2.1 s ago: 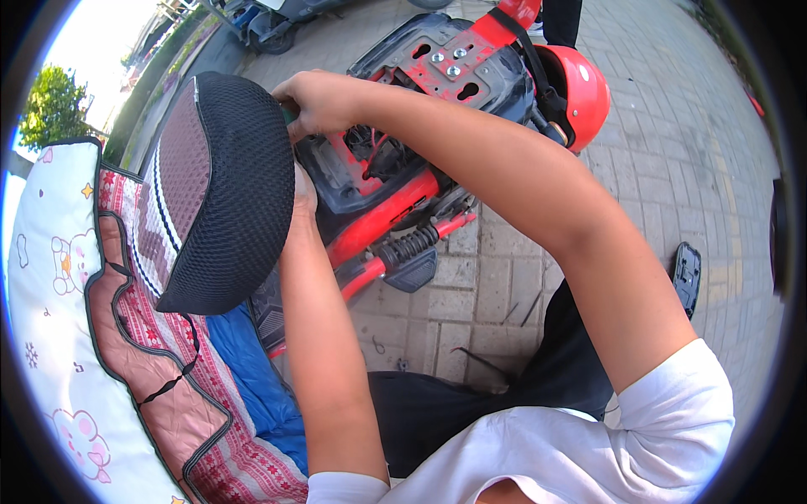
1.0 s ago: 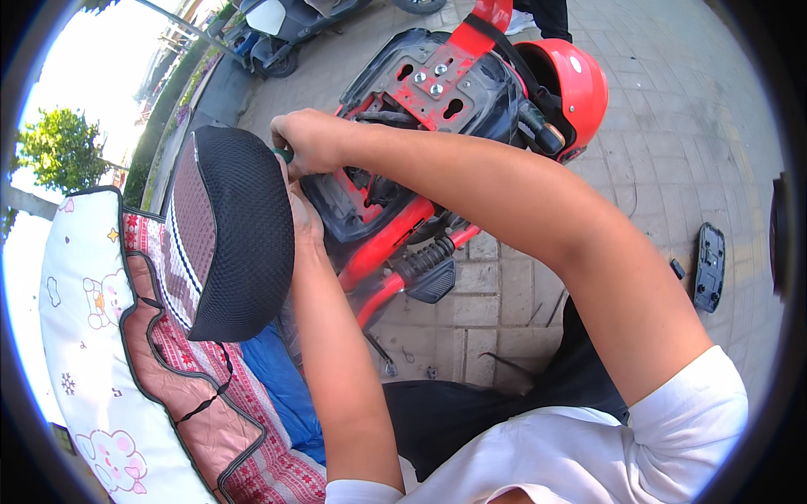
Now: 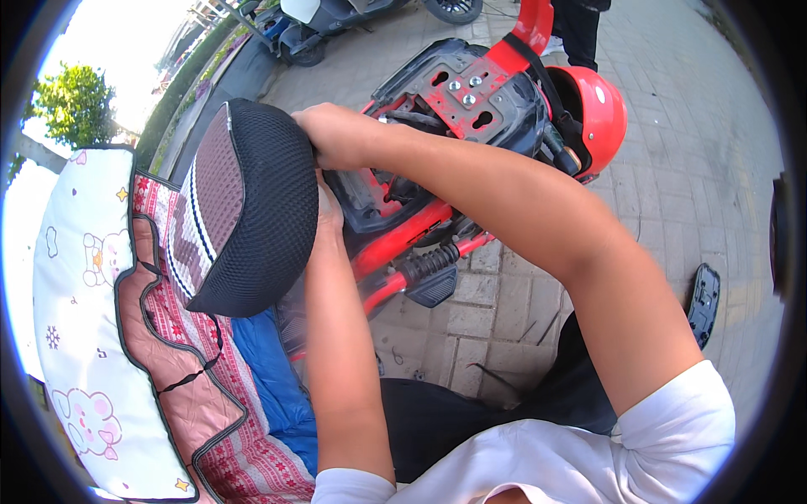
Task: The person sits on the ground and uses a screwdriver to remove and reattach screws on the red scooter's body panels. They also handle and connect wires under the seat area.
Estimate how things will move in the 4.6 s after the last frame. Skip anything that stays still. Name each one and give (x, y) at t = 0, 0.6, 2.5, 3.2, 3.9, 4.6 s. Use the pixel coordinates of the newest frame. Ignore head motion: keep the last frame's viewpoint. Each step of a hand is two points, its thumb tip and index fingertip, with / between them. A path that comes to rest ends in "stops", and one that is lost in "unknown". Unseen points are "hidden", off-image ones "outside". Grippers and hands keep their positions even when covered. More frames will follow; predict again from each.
right hand: (305, 160)/(289, 138) (315, 168)/(284, 142) (310, 165)/(303, 142) (312, 159)/(314, 129) (311, 167)/(309, 139) (313, 161)/(306, 137)

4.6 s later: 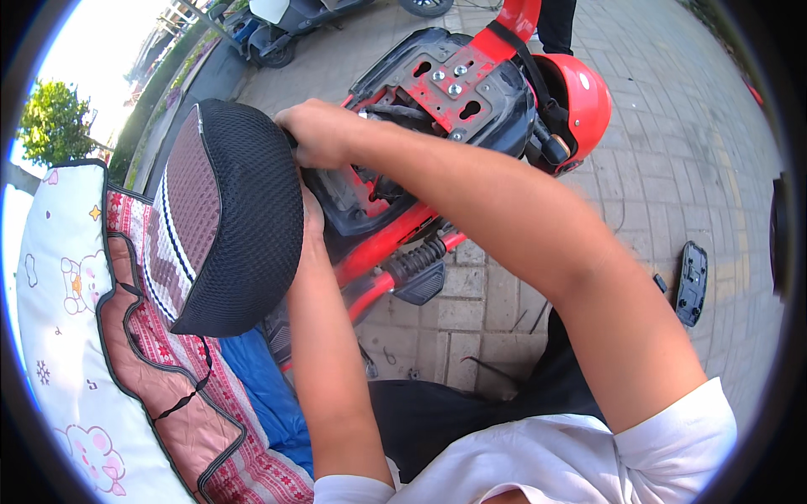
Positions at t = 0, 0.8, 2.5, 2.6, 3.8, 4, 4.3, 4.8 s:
left hand: (281, 155)/(284, 143) (275, 157)/(275, 144) (273, 152)/(278, 141) (274, 151)/(279, 140) (273, 143)/(282, 131) (270, 153)/(277, 140) (279, 144)/(285, 133) (255, 153)/(256, 144)
right hand: (293, 159)/(285, 133) (289, 163)/(294, 126) (296, 160)/(294, 136) (295, 161)/(289, 140) (298, 158)/(295, 131) (293, 166)/(285, 145) (296, 167)/(282, 144) (282, 180)/(284, 157)

